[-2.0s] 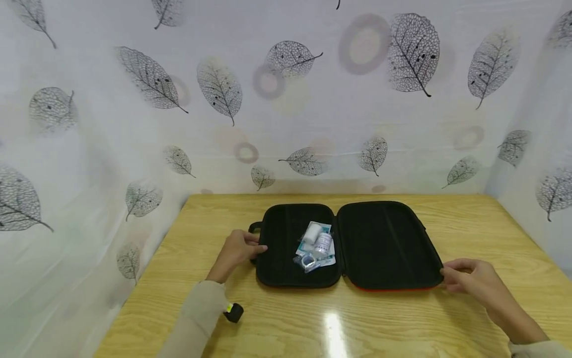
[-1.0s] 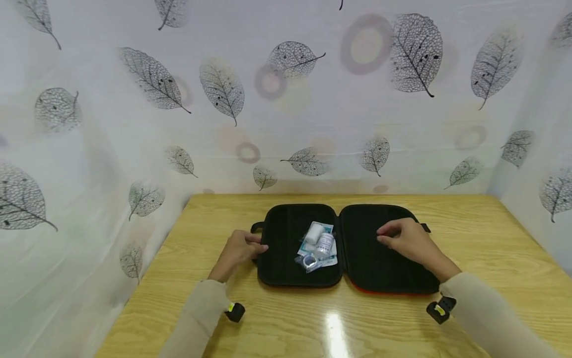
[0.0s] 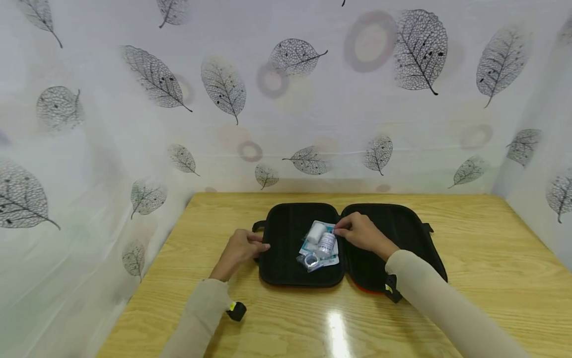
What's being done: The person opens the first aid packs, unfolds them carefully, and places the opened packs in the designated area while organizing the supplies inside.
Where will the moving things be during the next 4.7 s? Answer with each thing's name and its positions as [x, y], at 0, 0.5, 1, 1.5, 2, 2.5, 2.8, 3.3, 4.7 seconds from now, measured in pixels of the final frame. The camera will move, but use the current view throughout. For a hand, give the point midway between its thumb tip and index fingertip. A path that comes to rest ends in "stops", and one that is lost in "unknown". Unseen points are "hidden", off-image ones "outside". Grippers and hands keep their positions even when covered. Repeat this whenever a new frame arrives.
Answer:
bandage roll in printed wrapper: [326, 244] [326, 245] [324, 244] [342, 227] [372, 210] [403, 209] [411, 214] [409, 220] [395, 223]
right hand: [334, 232] [335, 235] [336, 236] [355, 221] [387, 205] [420, 205] [428, 211] [425, 216] [405, 226]

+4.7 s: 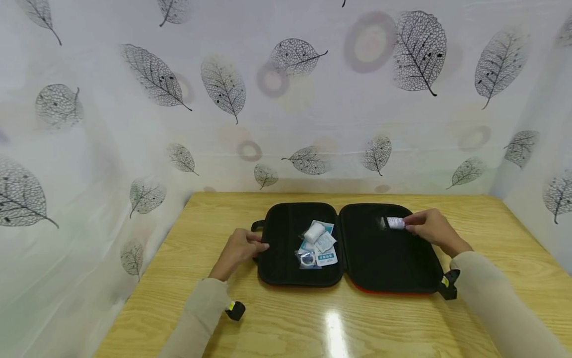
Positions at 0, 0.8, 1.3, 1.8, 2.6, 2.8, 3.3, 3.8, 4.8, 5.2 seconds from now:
bandage roll in printed wrapper: [393, 223] [372, 221] stops
white gauze roll in clear wrapper: [314, 233] [314, 233] [314, 233] [314, 233] [313, 232] [313, 232] [319, 226] [350, 214] [415, 222] [413, 227]
right hand: [404, 226] [396, 218] [366, 211] [335, 222] [326, 227] [325, 227] [331, 220] [366, 209] [432, 220] [429, 227]

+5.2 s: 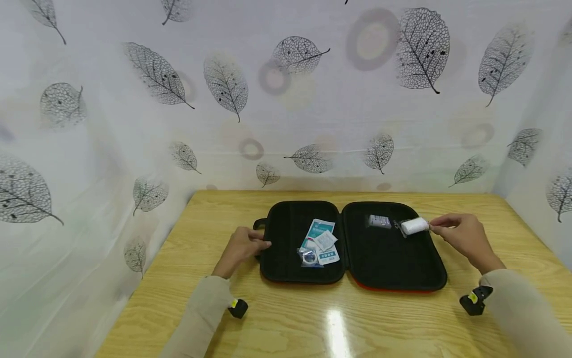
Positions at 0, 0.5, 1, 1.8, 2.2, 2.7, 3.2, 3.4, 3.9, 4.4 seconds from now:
white gauze roll in clear wrapper: [415, 226] [410, 229] [400, 231] [381, 234] stops
right hand: [431, 226] [425, 229] [415, 233] [399, 236] [399, 233] [379, 220] [341, 226] [328, 232] [315, 243] [314, 249]

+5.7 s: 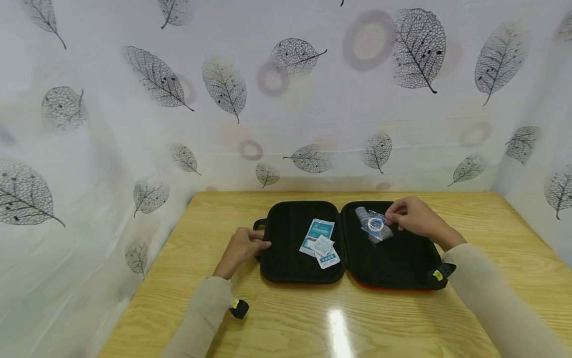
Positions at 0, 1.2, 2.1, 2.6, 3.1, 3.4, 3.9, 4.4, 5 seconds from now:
tape roll in clear bag: [375, 224] [416, 237] [399, 245] [388, 248] stops
left hand: [268, 242] [267, 242] [268, 242] [268, 242] [267, 242] [267, 242] [266, 236] [293, 233] [317, 247]
right hand: [387, 217] [430, 233] [413, 242] [402, 245] [400, 246] [413, 240] [432, 242] [430, 245] [429, 246]

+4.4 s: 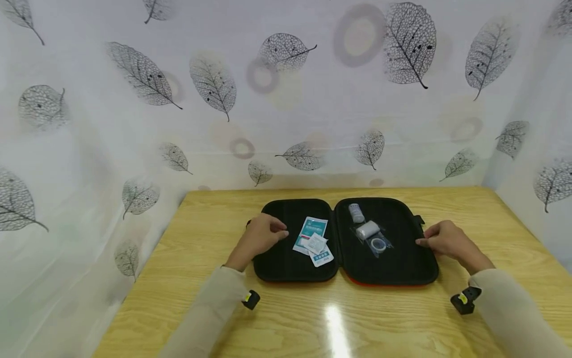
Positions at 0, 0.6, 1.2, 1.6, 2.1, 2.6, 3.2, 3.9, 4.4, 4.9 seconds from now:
small white sachet: [316, 243] [316, 243] [318, 244] [319, 246] [320, 248] [280, 216] [268, 219] [275, 223] [284, 223] [286, 225]
left hand: [286, 232] [310, 245] [312, 247] [314, 248] [313, 244] [274, 214] [261, 216] [270, 220] [276, 222] [278, 223]

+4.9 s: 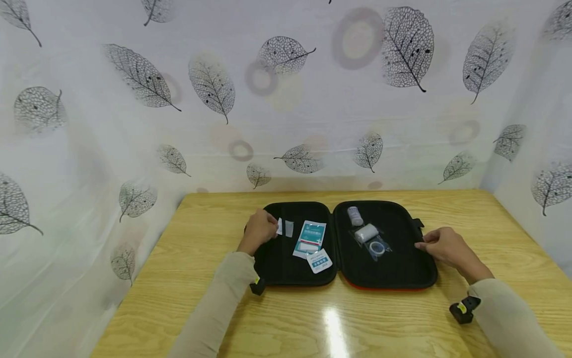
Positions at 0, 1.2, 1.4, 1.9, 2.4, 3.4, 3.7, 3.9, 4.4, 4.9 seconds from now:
teal and white packet: [309, 240] [309, 240] [310, 240] [313, 239] [306, 231] [268, 237] [268, 245] [272, 247] [284, 255] [295, 255]
left hand: [276, 226] [298, 241] [300, 242] [304, 246] [298, 237] [259, 244] [260, 250] [264, 253] [275, 260] [276, 260]

